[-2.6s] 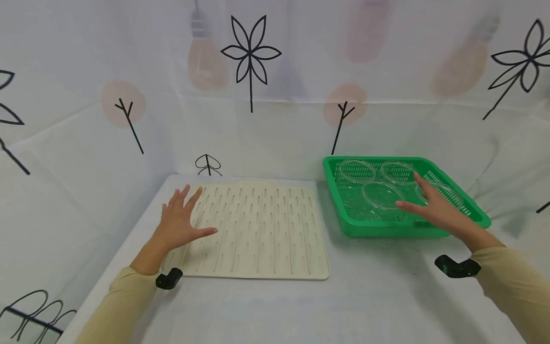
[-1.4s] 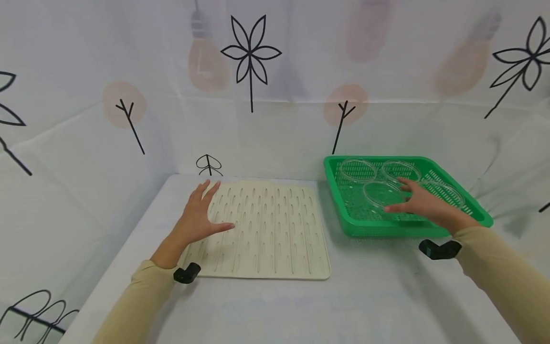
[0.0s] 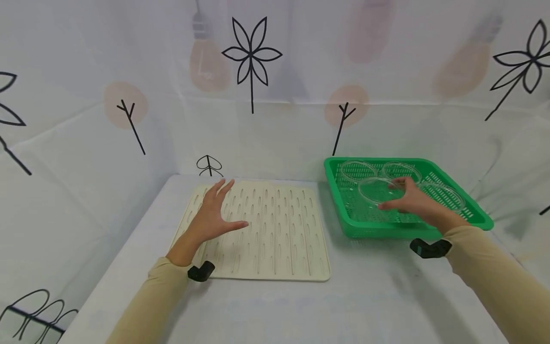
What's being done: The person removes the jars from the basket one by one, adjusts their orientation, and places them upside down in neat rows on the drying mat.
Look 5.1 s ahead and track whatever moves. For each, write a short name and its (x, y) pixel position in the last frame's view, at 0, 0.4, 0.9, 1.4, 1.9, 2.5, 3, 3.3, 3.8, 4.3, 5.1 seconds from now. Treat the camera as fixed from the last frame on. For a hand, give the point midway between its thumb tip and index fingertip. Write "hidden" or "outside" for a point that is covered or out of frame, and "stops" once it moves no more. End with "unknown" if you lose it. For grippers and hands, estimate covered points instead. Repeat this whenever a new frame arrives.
clear plastic jar: (375, 202) (370, 198) (365, 195) (362, 191) (358, 189) (352, 187) (343, 183) (337, 184) (329, 182) (313, 183) (304, 185)
right hand: (394, 193) (390, 186) (382, 181) (374, 176) (364, 173) (352, 173) (340, 174) (335, 174) (325, 177) (309, 179) (301, 181)

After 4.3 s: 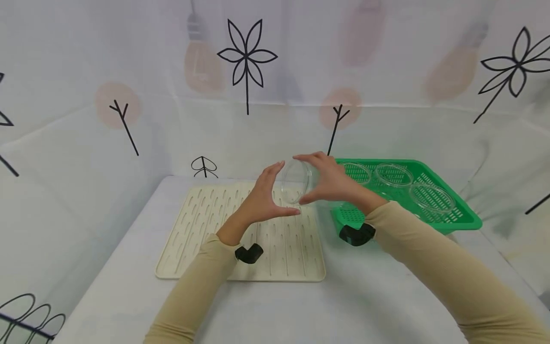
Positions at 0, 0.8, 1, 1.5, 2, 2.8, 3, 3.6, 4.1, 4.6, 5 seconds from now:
clear plastic jar: (308, 183) (299, 185) (297, 185) (295, 185) (295, 185) (296, 185) (295, 183) (295, 182) stops
left hand: (299, 187) (297, 187) (294, 186) (287, 184) (284, 185) (282, 184) (281, 183) (279, 182) (280, 186) (280, 192) (285, 197)
right hand: (305, 179) (297, 182) (297, 177) (311, 165) (320, 170) (319, 187) (315, 193) (318, 192) (324, 184) (325, 177) (322, 176)

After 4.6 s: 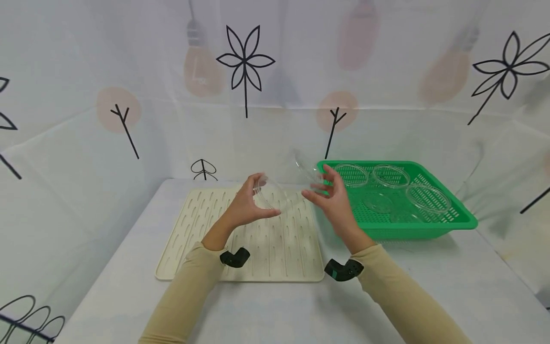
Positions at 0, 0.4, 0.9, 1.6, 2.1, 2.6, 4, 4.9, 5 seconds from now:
clear plastic jar: (289, 183) (289, 183) (288, 184) (289, 185) (283, 184) (282, 184) (265, 190) (235, 192) (232, 191)
left hand: (279, 193) (283, 198) (285, 203) (286, 201) (275, 200) (249, 210) (188, 257) (184, 263) (184, 263)
right hand: (322, 178) (319, 177) (311, 180) (308, 182) (303, 181) (300, 182) (277, 189) (249, 189) (245, 188)

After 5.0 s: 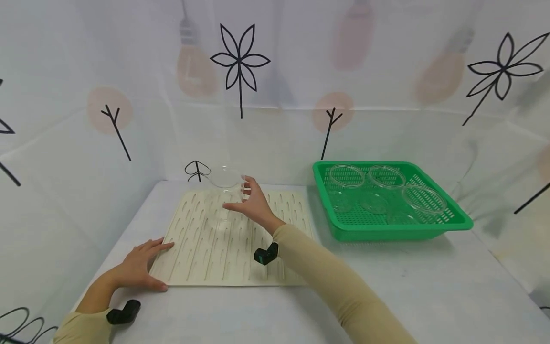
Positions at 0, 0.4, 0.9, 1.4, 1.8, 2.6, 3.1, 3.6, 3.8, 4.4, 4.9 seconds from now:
clear plastic jar: (226, 193) (220, 193) (216, 193) stops
right hand: (240, 190) (233, 186) (230, 189) (230, 192) (235, 190) (253, 185) (261, 184) (275, 179) (282, 176) (303, 170) (321, 165)

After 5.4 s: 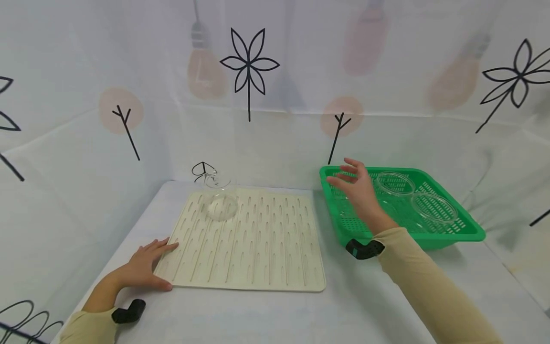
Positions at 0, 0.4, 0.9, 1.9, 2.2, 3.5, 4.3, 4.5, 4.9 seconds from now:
clear plastic jar: (352, 193) (352, 193) (352, 193) (352, 193) (352, 193) (349, 193) (351, 184) (352, 182) (353, 178)
right hand: (345, 167) (358, 166) (370, 166) (376, 173) (370, 179) (366, 186) (369, 175) (370, 172) (370, 169)

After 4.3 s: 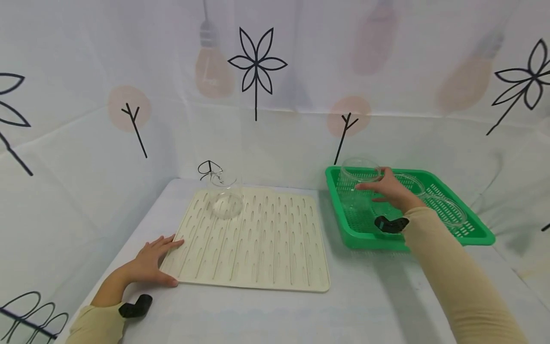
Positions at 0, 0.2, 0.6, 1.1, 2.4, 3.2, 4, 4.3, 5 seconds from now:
clear plastic jar: (358, 184) (359, 182) (359, 178) (358, 177) (352, 191) (339, 191) (326, 191) (320, 191) (307, 192)
right hand: (375, 176) (377, 173) (377, 170) (376, 168) (359, 179) (345, 180) (327, 183) (322, 183) (308, 188)

